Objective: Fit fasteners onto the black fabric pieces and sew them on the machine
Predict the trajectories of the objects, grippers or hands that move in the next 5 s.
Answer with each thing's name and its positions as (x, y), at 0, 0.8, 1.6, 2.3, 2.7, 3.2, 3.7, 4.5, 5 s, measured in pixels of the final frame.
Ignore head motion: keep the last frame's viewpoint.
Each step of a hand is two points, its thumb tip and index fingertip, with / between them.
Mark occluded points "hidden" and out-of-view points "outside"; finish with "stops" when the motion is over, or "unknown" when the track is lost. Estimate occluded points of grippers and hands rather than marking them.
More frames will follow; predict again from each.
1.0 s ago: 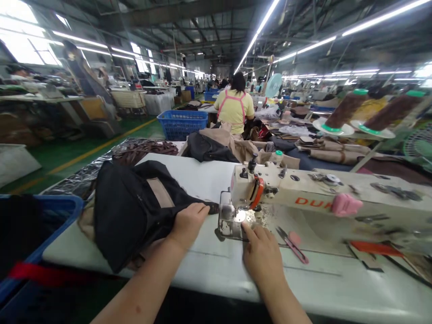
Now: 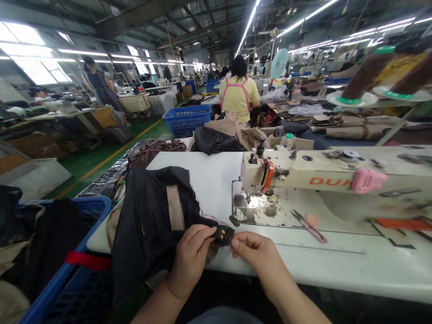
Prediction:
black and tan fabric bag piece: (154, 225) (157, 224) (160, 228) (161, 227) (162, 228) (164, 227) (163, 222) (165, 219) (165, 219)
left hand: (210, 236)/(217, 230) (220, 237)/(229, 223) (220, 235)/(230, 233) (220, 234)/(228, 234) (222, 235)/(230, 236) (219, 233)/(226, 233) (216, 233)/(225, 236) (214, 235)/(223, 240) (214, 236)/(224, 241)
right hand: (231, 239)/(231, 244) (231, 237)/(232, 247) (229, 237)/(229, 248) (229, 238)/(230, 247) (231, 237)/(231, 250) (227, 237)/(227, 247) (224, 240)/(225, 252) (220, 244)/(223, 256) (225, 249)/(227, 259)

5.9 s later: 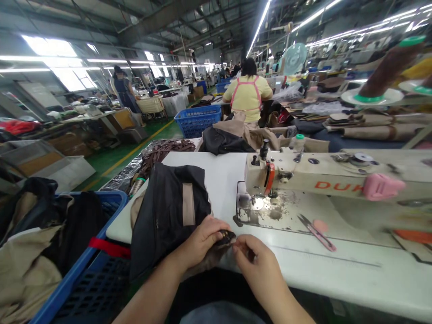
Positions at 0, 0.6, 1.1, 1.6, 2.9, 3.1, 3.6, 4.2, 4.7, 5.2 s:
black and tan fabric bag piece: (169, 216) (155, 210) (153, 206) (152, 206) (159, 226) (159, 227) (162, 225) stops
left hand: (224, 232)/(232, 234) (211, 231)/(206, 205) (179, 224)/(185, 208) (179, 227)/(184, 212) (224, 233)/(224, 226) (226, 237)/(228, 227) (227, 239)/(229, 231) (227, 239)/(229, 230) (229, 238)/(234, 234) (227, 236)/(233, 236)
right hand: (236, 248)/(232, 248) (269, 240)/(266, 239) unknown

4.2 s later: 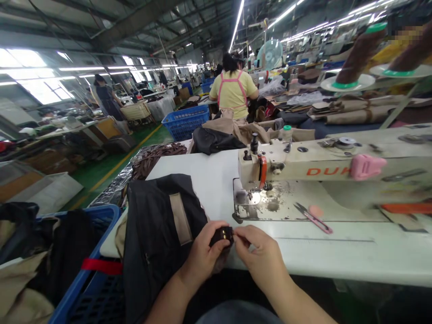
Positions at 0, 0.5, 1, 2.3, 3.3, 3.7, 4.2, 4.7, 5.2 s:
black and tan fabric bag piece: (160, 235) (161, 235) (161, 236) (162, 234) (164, 224) stops
left hand: (228, 238)/(230, 228) (230, 237)/(235, 231) (228, 235)/(234, 234) (231, 238)/(234, 240) (217, 239)/(228, 239) (216, 240)/(228, 242) stops
right hand: (238, 235)/(231, 239) (240, 239)/(238, 243) (239, 241)/(239, 246) (236, 236)/(236, 242) (233, 246)/(219, 244) (233, 254)/(219, 249) (235, 262)/(218, 250) (235, 264)/(218, 249) (236, 251)/(224, 244)

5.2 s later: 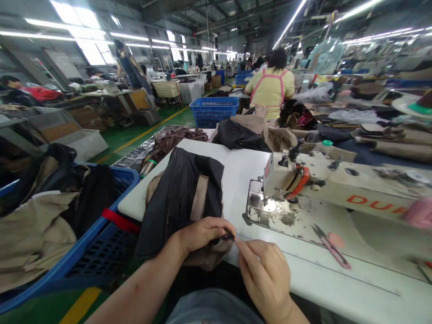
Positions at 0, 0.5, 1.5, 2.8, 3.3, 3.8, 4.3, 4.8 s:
black and tan fabric bag piece: (181, 202) (180, 203) (183, 211) (182, 211) (184, 207) (180, 208) stops
pink thread snips: (332, 248) (332, 248) (332, 248) (332, 248) (329, 245) (321, 254) (275, 254) (269, 252)
left hand: (226, 232)/(235, 238) (232, 236)/(238, 237) (248, 239)/(250, 246) (247, 229)/(241, 243) (247, 230)/(242, 240) stops
right hand: (245, 251)/(236, 241) (247, 246)/(244, 239) (254, 243)/(250, 246) (252, 238)/(247, 245) (319, 249)/(320, 241) (324, 255)/(324, 252) (273, 255)/(274, 251) (266, 253)/(269, 248)

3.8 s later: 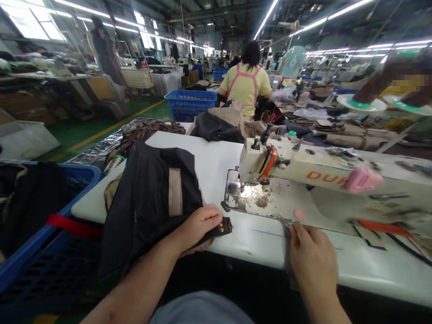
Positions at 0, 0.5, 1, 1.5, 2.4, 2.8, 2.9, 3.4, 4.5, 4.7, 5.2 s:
pink thread snips: (289, 228) (251, 233) (245, 232) (244, 231) (242, 229) (241, 228) (242, 227) (239, 231) (244, 229) (243, 227) (241, 227)
right hand: (290, 227)/(291, 225) (248, 233)/(249, 230) (243, 233)/(245, 228) (242, 234)/(243, 229) (237, 229)/(241, 238) (239, 229)/(240, 231) (239, 231)/(241, 226) (239, 233)/(240, 232) (242, 229)/(245, 229) stops

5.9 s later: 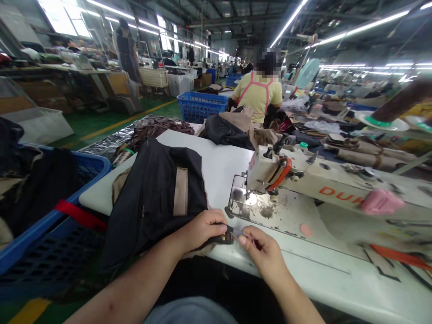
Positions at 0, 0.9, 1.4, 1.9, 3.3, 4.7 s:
right hand: (240, 236)/(245, 246) (241, 239)/(243, 234) (246, 239)/(248, 240) (244, 240)/(247, 239) (241, 236)/(243, 238) (245, 244)/(247, 243)

